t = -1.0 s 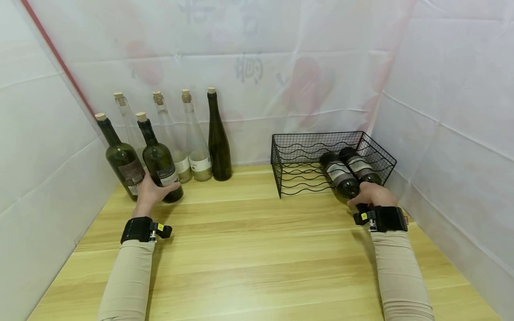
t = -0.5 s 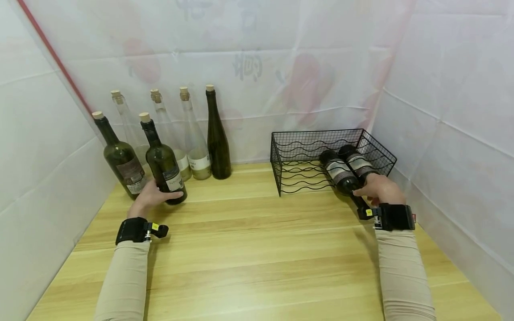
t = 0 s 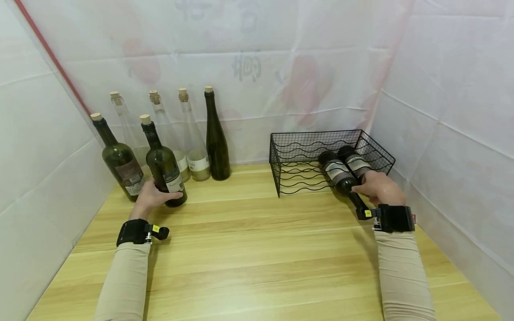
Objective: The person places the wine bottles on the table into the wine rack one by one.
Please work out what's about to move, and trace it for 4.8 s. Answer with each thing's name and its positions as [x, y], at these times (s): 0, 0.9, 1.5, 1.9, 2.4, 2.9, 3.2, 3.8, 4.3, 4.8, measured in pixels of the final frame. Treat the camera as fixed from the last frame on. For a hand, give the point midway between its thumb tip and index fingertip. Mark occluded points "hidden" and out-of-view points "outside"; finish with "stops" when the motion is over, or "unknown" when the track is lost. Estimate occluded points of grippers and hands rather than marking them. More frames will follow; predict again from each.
green wine bottle with blue-white label: [164, 166] [206, 176] [223, 185] [229, 192] [238, 206] [244, 212] [245, 215] [249, 215] [255, 216] [267, 209]
left hand: [176, 189] [192, 196] [203, 199] [204, 206] [207, 213] [211, 219] [213, 219] [218, 221] [224, 227] [239, 215]
right hand: [364, 193] [335, 189] [322, 194] [309, 199] [292, 207] [284, 219] [283, 217] [281, 220] [287, 222] [305, 211]

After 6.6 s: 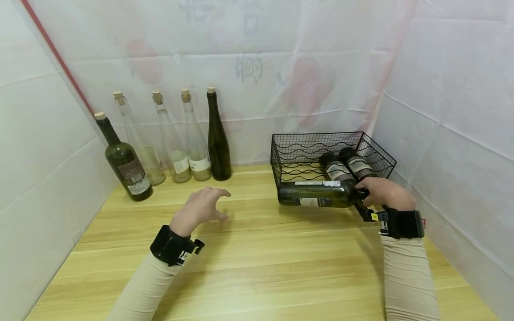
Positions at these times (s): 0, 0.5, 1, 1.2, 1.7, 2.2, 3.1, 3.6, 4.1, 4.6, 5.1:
green wine bottle with blue-white label: [324, 193] [323, 186] [318, 185] [314, 183] [311, 179] [310, 176] [312, 176] stops
right hand: [367, 196] [360, 197] [353, 201] [346, 202] [337, 201] [336, 196] [333, 204] [330, 201] [327, 204] [328, 210] [332, 206]

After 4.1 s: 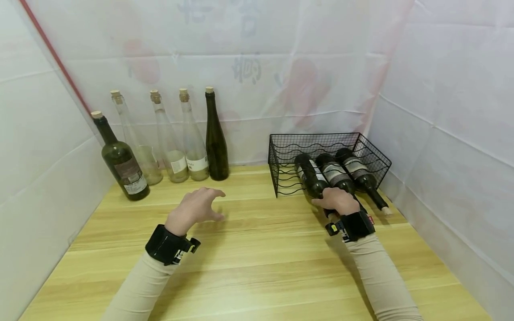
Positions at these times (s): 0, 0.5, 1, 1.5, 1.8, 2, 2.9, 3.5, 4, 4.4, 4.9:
left hand: [226, 209] [226, 209] [226, 210] [225, 210] [224, 210] [224, 210] [223, 211] [219, 206] [201, 192] [197, 191] [195, 190]

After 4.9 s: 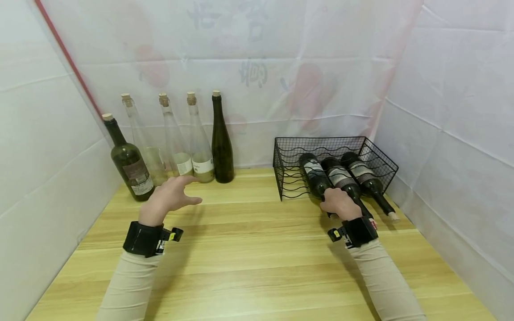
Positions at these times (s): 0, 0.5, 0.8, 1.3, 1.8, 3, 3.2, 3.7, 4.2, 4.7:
left hand: [201, 191] [200, 191] [201, 192] [201, 193] [201, 193] [155, 189] [145, 191] [139, 182] [143, 182] [145, 185]
right hand: [331, 207] [362, 200] [366, 208] [362, 205] [363, 207] [337, 194] [322, 199] [303, 208] [300, 211] [300, 211]

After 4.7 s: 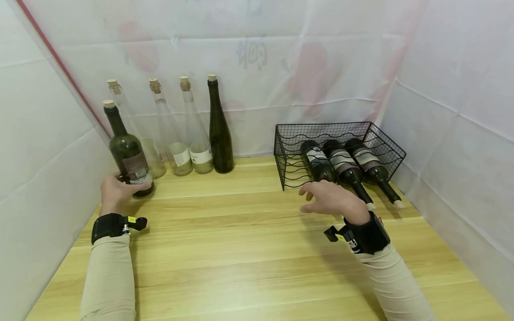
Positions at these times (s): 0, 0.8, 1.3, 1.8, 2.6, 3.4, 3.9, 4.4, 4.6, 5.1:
green wine bottle with brown label: [128, 154] [171, 154] [209, 168] [231, 182] [249, 202] [255, 207] [271, 201] [296, 192] [308, 192] [326, 192]
left hand: [139, 179] [162, 169] [187, 175] [206, 188] [215, 203] [219, 206] [238, 203] [231, 195] [230, 194] [226, 191]
right hand: [304, 204] [296, 210] [293, 212] [292, 204] [289, 210] [296, 215] [314, 208] [342, 197] [355, 203] [376, 208]

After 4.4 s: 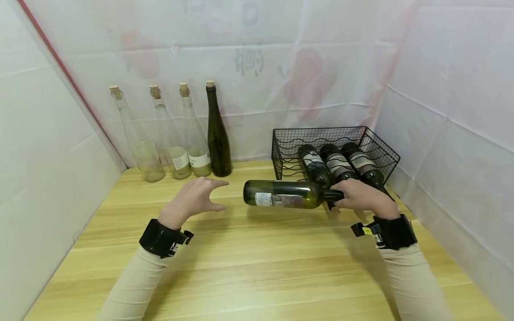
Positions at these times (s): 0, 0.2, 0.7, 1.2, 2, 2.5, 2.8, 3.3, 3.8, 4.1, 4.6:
green wine bottle with brown label: [292, 194] [304, 194] [320, 195] [328, 191] [320, 186] [314, 184] [310, 184] [304, 187] [300, 187] [298, 182] [294, 177]
left hand: [229, 197] [227, 196] [223, 194] [223, 194] [221, 194] [228, 202] [229, 206] [218, 202] [205, 199] [197, 197] [196, 197]
right hand: [337, 199] [350, 205] [371, 210] [380, 211] [365, 210] [348, 210] [339, 210] [326, 211] [316, 213] [308, 215] [303, 205]

